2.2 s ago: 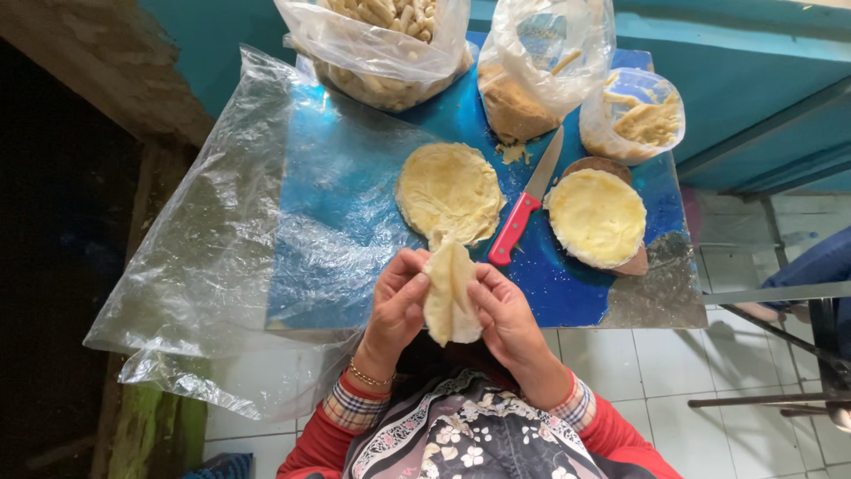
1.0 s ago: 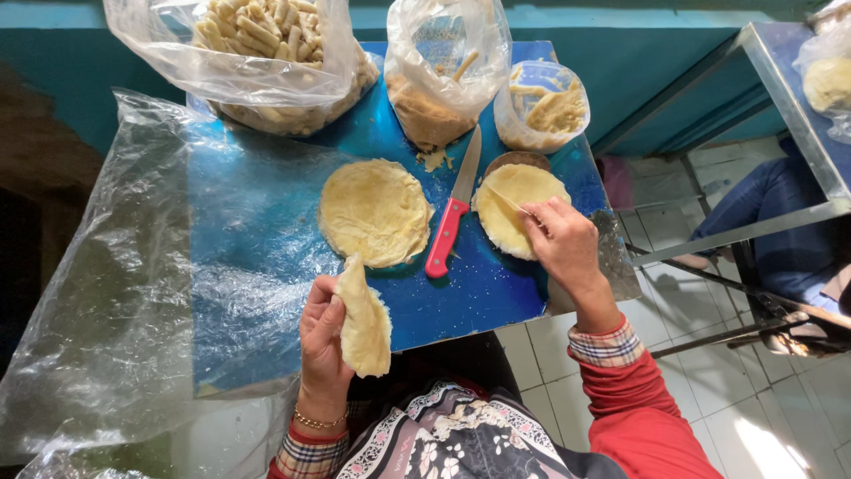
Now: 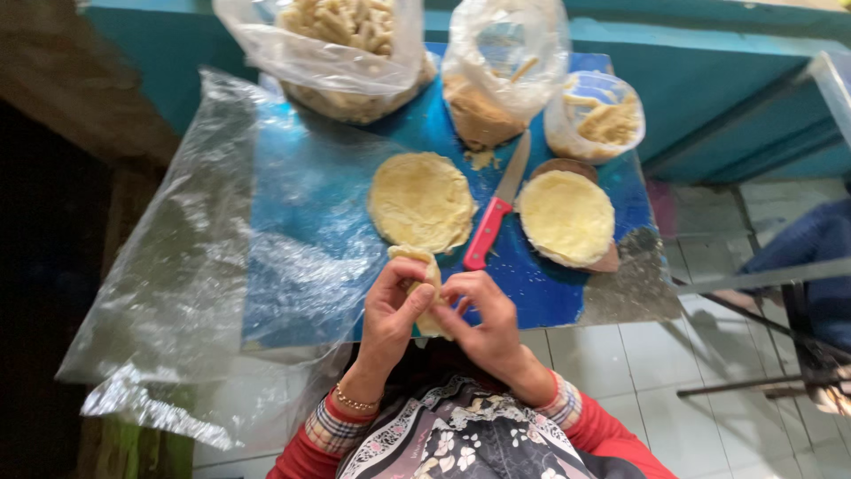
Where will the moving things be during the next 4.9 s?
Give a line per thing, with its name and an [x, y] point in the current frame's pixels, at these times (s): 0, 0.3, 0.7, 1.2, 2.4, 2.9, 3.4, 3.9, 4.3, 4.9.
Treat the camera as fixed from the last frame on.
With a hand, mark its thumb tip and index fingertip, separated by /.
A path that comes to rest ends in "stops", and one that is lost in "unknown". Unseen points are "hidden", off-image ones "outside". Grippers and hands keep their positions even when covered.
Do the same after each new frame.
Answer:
thin round pastry wrapper layers: [424, 286] [412, 293] [397, 289] [393, 288] [388, 292] [389, 283] [406, 284] [435, 279] [453, 259] [430, 266]
left hand: [428, 288]/[425, 279] [415, 288]/[415, 281] [413, 293]/[412, 294] [407, 297]/[409, 292] [398, 301]/[390, 298] [397, 293]/[394, 286] [422, 298]/[412, 282] [406, 273]/[407, 268] [434, 303]/[439, 311] [436, 294]/[433, 277]
right hand: [434, 307]/[445, 292] [438, 291]/[435, 287] [426, 314]/[430, 297] [428, 304]/[425, 295] [428, 291]/[419, 290] [410, 314]/[415, 281] [434, 290]/[430, 282] [472, 261]/[462, 258] [482, 259]/[481, 240] [444, 299]/[460, 261]

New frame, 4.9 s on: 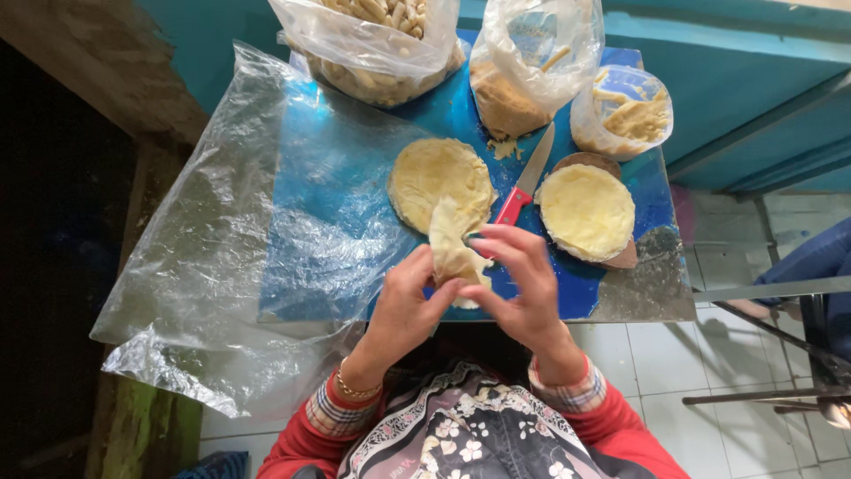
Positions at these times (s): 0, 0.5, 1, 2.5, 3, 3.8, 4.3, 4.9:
thin round pastry wrapper: hidden hidden [508, 255] [574, 207] [580, 212] stops
thin round pastry wrapper layers: [456, 255] [459, 262] [449, 259] [411, 271] [459, 245] [484, 265] [447, 262] [453, 268]
left hand: [460, 284]/[458, 266] [452, 261]/[451, 254] [424, 269]/[429, 265] [409, 267]/[411, 254] [436, 249]/[445, 229] [430, 268]/[451, 272] [443, 273]/[439, 268] [449, 276]/[442, 271]
right hand: [468, 289]/[486, 251] [480, 244]/[482, 236] [522, 216]/[537, 219] [599, 184]/[621, 168] [470, 262]/[470, 249] [517, 221]/[514, 217] [449, 273]/[456, 263] [475, 273]/[465, 271]

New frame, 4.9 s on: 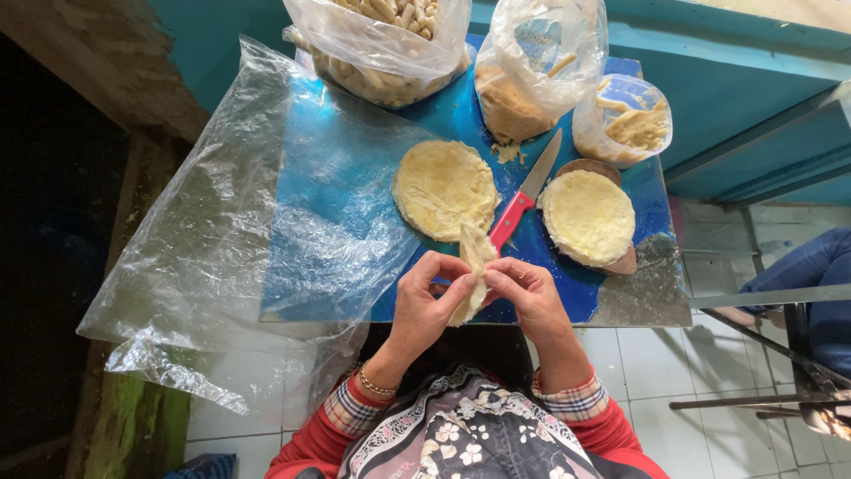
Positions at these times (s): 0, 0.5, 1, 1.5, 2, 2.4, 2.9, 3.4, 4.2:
thin round pastry wrapper layers: [473, 270] [492, 259] [457, 258] [459, 264] [458, 267] [449, 266] [457, 278] [450, 288] [425, 269]
left hand: [471, 278]/[464, 273] [493, 324]/[480, 274] [434, 267]/[459, 267] [446, 278]/[462, 270] [458, 281]/[460, 277] [447, 276]/[444, 273] [449, 293]/[450, 285] [443, 266]/[448, 267] [390, 251]/[394, 256]
right hand: [494, 275]/[483, 273] [524, 236]/[518, 233] [462, 288]/[479, 269] [459, 294]/[476, 269] [479, 275]/[477, 274] [469, 273]/[467, 274] [463, 281]/[466, 273] [479, 269]/[471, 260] [567, 243]/[561, 242]

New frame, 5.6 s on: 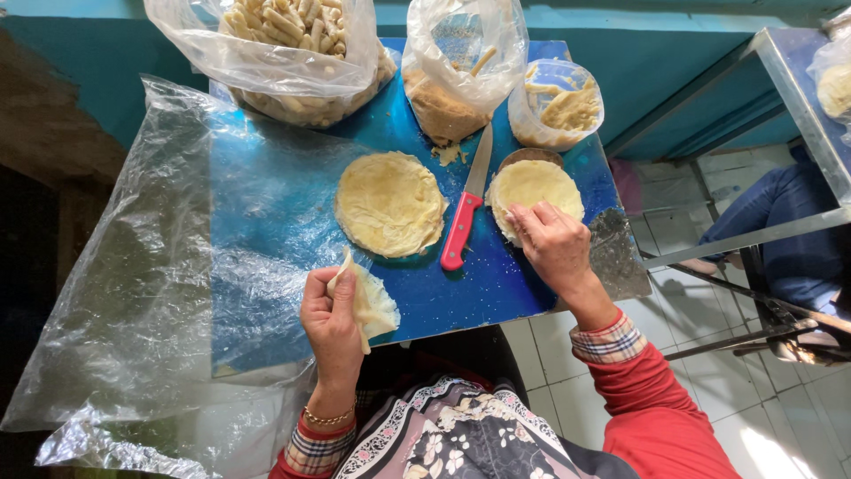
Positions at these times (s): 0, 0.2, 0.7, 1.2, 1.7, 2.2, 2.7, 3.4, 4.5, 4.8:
thin round pastry wrapper layers: [366, 301] [371, 300] [475, 289] [495, 280] [551, 203] stops
torn pastry wrapper: hidden hidden hidden hidden hidden hidden hidden [369, 201] [380, 222] [375, 217]
left hand: [346, 274]/[349, 278] [354, 274]/[358, 278] [466, 263]/[472, 265] [474, 259]/[477, 256] [543, 175]/[540, 176] [535, 178]/[534, 167] [471, 203]/[473, 189] [356, 267]/[355, 249] [373, 292]/[376, 271] [372, 291]/[373, 272]
right hand: [509, 218]/[513, 207] [500, 223]/[509, 205] [505, 287]/[485, 273] [525, 260]/[514, 251] [580, 182]/[585, 176] [579, 181]/[588, 175] [537, 212]/[547, 197] [374, 241]/[385, 218] [359, 217]/[361, 208] [352, 237]/[350, 209]

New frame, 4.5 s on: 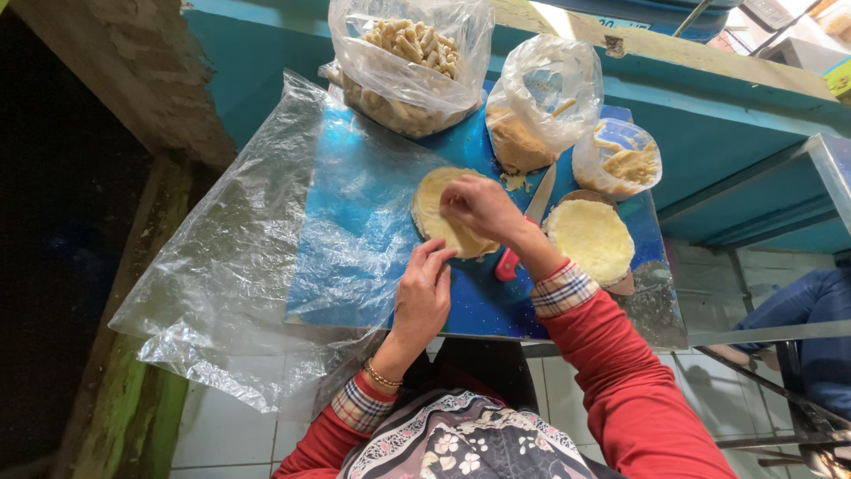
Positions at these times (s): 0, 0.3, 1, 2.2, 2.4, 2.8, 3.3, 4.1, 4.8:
torn pastry wrapper: [456, 217] [455, 211] [483, 212] [502, 232] [501, 220] [505, 202] [539, 195] [577, 242] [461, 194]
left hand: [446, 269]/[452, 251] [445, 267]/[450, 251] [458, 267]/[465, 251] [494, 267]/[496, 254] [482, 264]/[485, 250] [480, 269]/[486, 255] [507, 249]/[494, 215] [585, 243]/[592, 237] [462, 188]/[461, 181]
right hand: [440, 209]/[443, 202] [432, 224]/[436, 201] [474, 169]/[459, 160] [493, 242]/[505, 221] [506, 212]/[509, 207] [508, 180]/[497, 185] [554, 191]/[545, 170] [633, 247]/[622, 217] [619, 227]/[601, 225]

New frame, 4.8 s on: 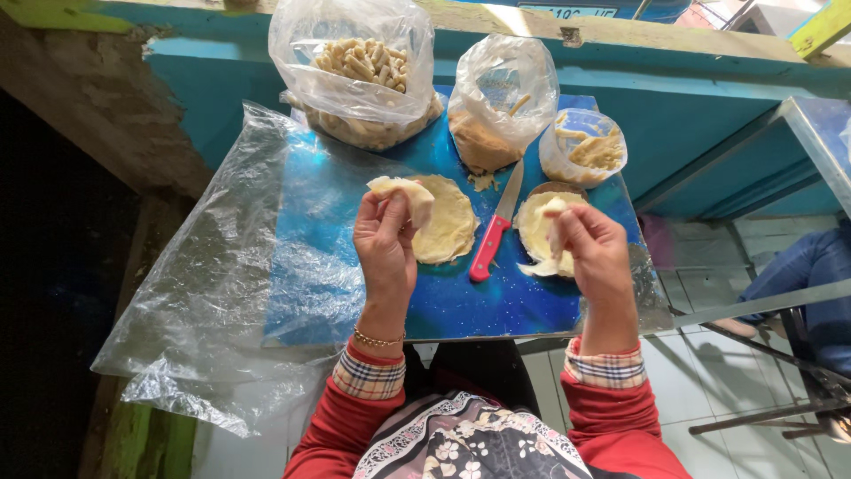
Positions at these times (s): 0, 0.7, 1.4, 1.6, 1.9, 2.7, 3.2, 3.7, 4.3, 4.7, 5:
torn pastry wrapper: [406, 200] [498, 202] [544, 169] [474, 202] [494, 158] [470, 172] stops
thin bunch of round pastry wrappers: hidden hidden hidden hidden hidden [412, 213] [417, 211] [426, 203] [436, 212] [440, 248] [439, 242]
left hand: [399, 195]/[397, 188] [503, 231]/[493, 219] [472, 224]/[478, 229] [467, 209]/[477, 213] [489, 159]/[486, 142] [398, 261]/[401, 249] [422, 242]/[421, 236] [428, 261]/[426, 240] [390, 238]/[416, 226] [396, 241]/[434, 229] [398, 242]/[437, 231]
right hand: [566, 214]/[550, 214] [511, 181]/[503, 168] [544, 169]/[534, 161] [488, 210]/[483, 195] [501, 162]/[494, 154] [443, 255]/[437, 239] [446, 249]/[440, 233] [457, 181]/[452, 187] [448, 246]/[452, 238] [450, 278]/[453, 261] [419, 279]/[427, 262]

